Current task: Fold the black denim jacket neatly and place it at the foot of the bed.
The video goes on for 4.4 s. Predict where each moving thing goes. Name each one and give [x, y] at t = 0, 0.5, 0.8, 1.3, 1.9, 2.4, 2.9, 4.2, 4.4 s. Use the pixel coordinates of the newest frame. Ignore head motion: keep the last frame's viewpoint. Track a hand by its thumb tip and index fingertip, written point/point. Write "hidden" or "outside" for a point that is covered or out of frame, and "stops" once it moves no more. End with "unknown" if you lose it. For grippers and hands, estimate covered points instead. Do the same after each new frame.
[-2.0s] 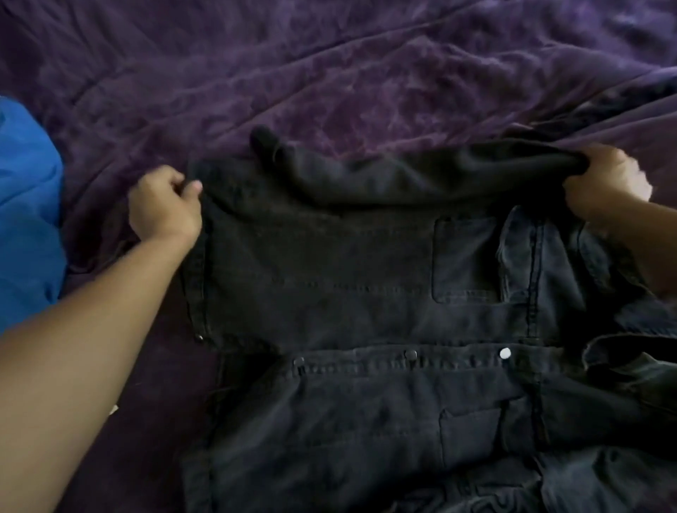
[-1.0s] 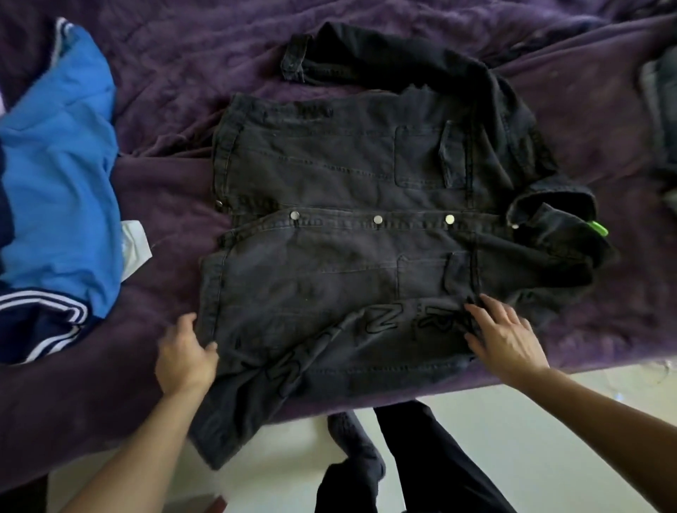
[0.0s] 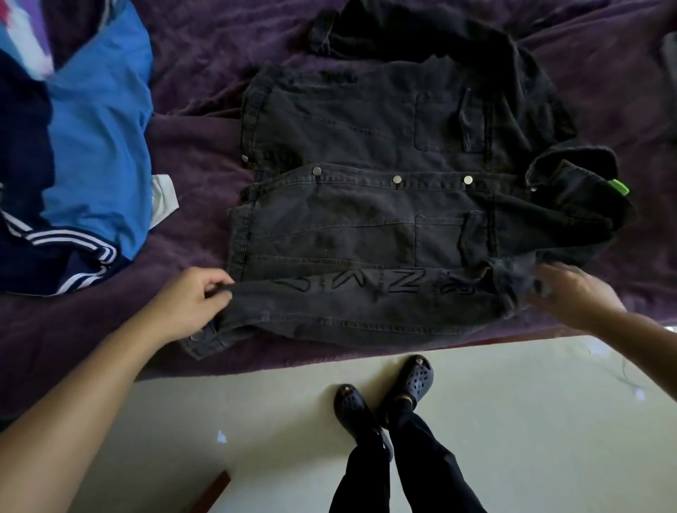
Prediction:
black denim jacket: [402, 190] [406, 181] [405, 179] [401, 183] [408, 158] [415, 148] [421, 140] [420, 134] [414, 150]
left hand: [230, 293]/[238, 297] [256, 241]/[251, 238] [285, 233]/[275, 215] [278, 298]/[294, 248] [262, 206]/[272, 212] [322, 179]/[308, 153] [319, 143]/[309, 143] [274, 99]/[242, 75] [351, 93]/[350, 42]
right hand: [525, 295]/[525, 277] [498, 237]/[522, 240] [466, 206]/[473, 183] [477, 291]/[462, 253] [512, 220]/[512, 212] [450, 184]/[447, 162] [465, 68]/[479, 35] [458, 112]/[454, 108] [453, 111]/[457, 75]

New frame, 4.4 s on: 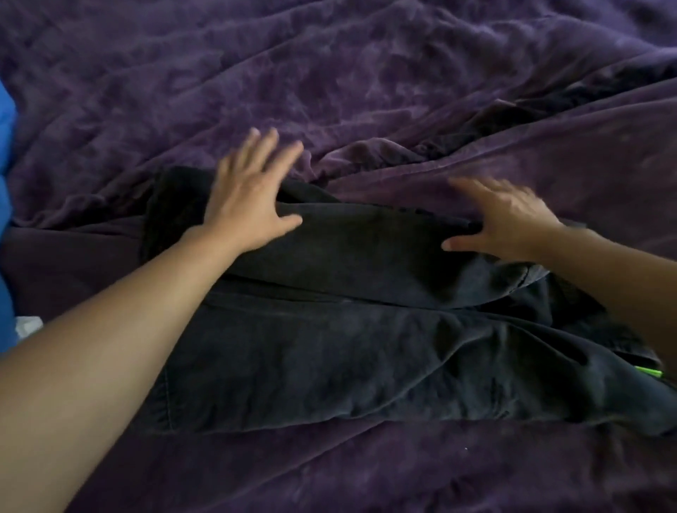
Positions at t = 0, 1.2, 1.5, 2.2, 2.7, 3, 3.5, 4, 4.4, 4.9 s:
black denim jacket: [386, 307] [454, 374] [293, 358] [291, 324] [137, 338] [95, 344] [107, 331] [145, 351] outside hidden
left hand: [295, 213]/[291, 139] [298, 299]/[294, 279] [165, 318]/[171, 303] [325, 366]/[335, 337] outside/[15, 380] [160, 382]/[120, 343] [113, 344]/[113, 304] [166, 293]/[128, 264] [368, 388]/[302, 327] outside
right hand: [444, 246]/[453, 181] [631, 349]/[569, 296] [337, 252]/[345, 249] [409, 300]/[438, 279] [147, 305]/[158, 265] [173, 258]/[154, 207] [213, 247]/[223, 191] [238, 308]/[299, 261] [486, 413]/[564, 336] outside

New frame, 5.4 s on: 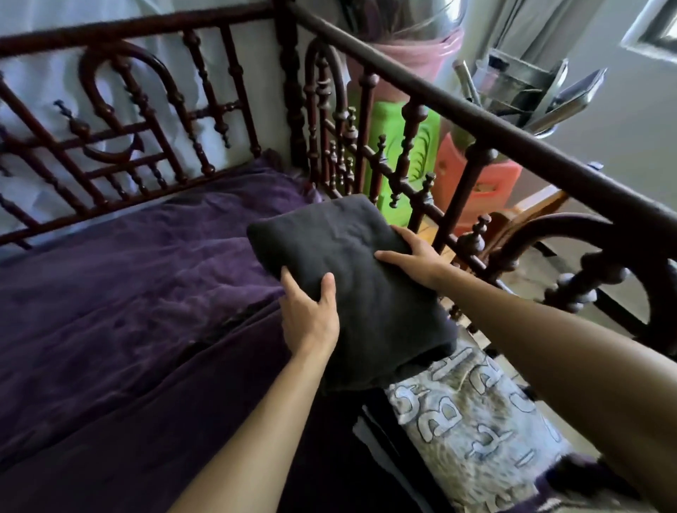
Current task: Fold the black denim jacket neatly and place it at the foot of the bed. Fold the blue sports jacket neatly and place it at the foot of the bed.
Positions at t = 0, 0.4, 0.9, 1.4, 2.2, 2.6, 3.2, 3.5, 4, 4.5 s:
black denim jacket: [358, 291] [375, 291] [375, 296] [380, 287] stops
left hand: [326, 272]/[282, 265] [371, 312]/[345, 285] [350, 358]/[340, 344] outside unknown
right hand: [373, 253]/[387, 225] [391, 292]/[395, 273] [400, 314]/[402, 298] [271, 486]/[269, 467] unknown

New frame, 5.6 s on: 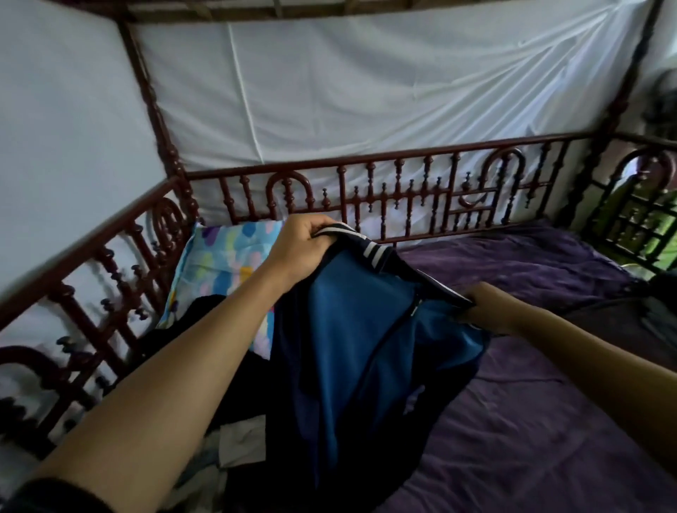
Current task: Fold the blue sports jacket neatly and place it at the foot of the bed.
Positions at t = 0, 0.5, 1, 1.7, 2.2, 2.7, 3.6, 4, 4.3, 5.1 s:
blue and navy sports jacket: [365, 365] [467, 346] [595, 350] [641, 406] [601, 415] [584, 402] [587, 397] [588, 403] [610, 409] [592, 406]
left hand: [339, 234]/[351, 229] [392, 209]/[391, 217] [541, 218]/[545, 220] [603, 312]/[599, 312] [498, 375]/[485, 374] [447, 332]/[442, 325] [507, 471]/[504, 476] outside outside outside/[541, 470]
right hand: [455, 323]/[464, 323] [612, 268]/[612, 283] outside outside [604, 354]/[597, 340] [594, 321]/[597, 321] [657, 457]/[641, 448] outside outside outside/[659, 465]

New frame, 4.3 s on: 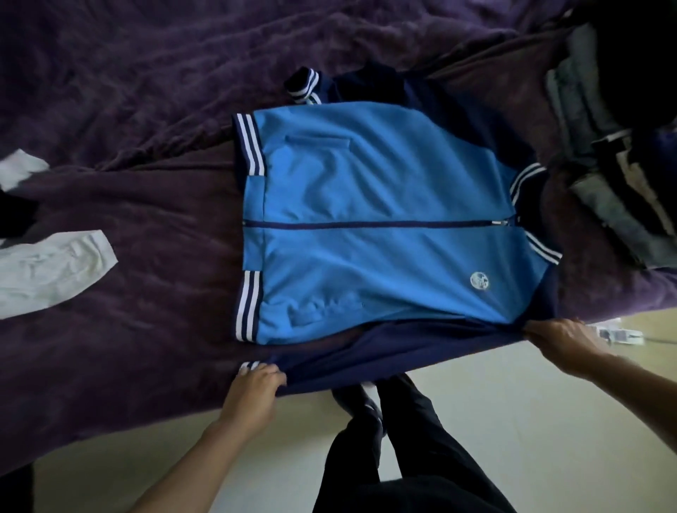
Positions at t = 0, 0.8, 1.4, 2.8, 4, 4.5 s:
blue and navy sports jacket: [391, 227] [389, 217] [386, 235] [394, 161] [383, 173] [383, 165]
left hand: [273, 390]/[286, 382] [293, 356]/[293, 295] [270, 358]/[290, 338] [313, 124]/[300, 121] [284, 175]/[289, 169] [235, 190]/[235, 172]
right hand: [528, 335]/[526, 334] [441, 326]/[434, 278] [485, 308]/[466, 285] [436, 126]/[435, 122] [444, 173]/[441, 169] [454, 151]/[451, 149]

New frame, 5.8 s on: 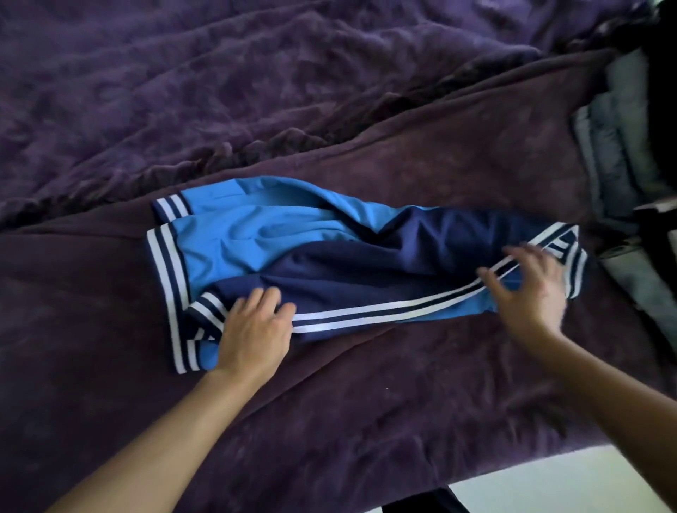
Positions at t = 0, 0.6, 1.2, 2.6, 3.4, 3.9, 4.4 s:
blue and navy sports jacket: [365, 270] [342, 258] [287, 264] [218, 283] [224, 289] [446, 349] outside
left hand: [281, 318]/[280, 318] [275, 307]/[276, 290] [265, 310]/[277, 277] [206, 345]/[177, 309] [205, 245]/[192, 230] [408, 273]/[377, 259] outside
right hand: [480, 272]/[505, 251] [445, 219]/[477, 198] [351, 232]/[362, 208] [188, 246]/[196, 212] [232, 289]/[280, 242] [475, 340]/[515, 253] outside

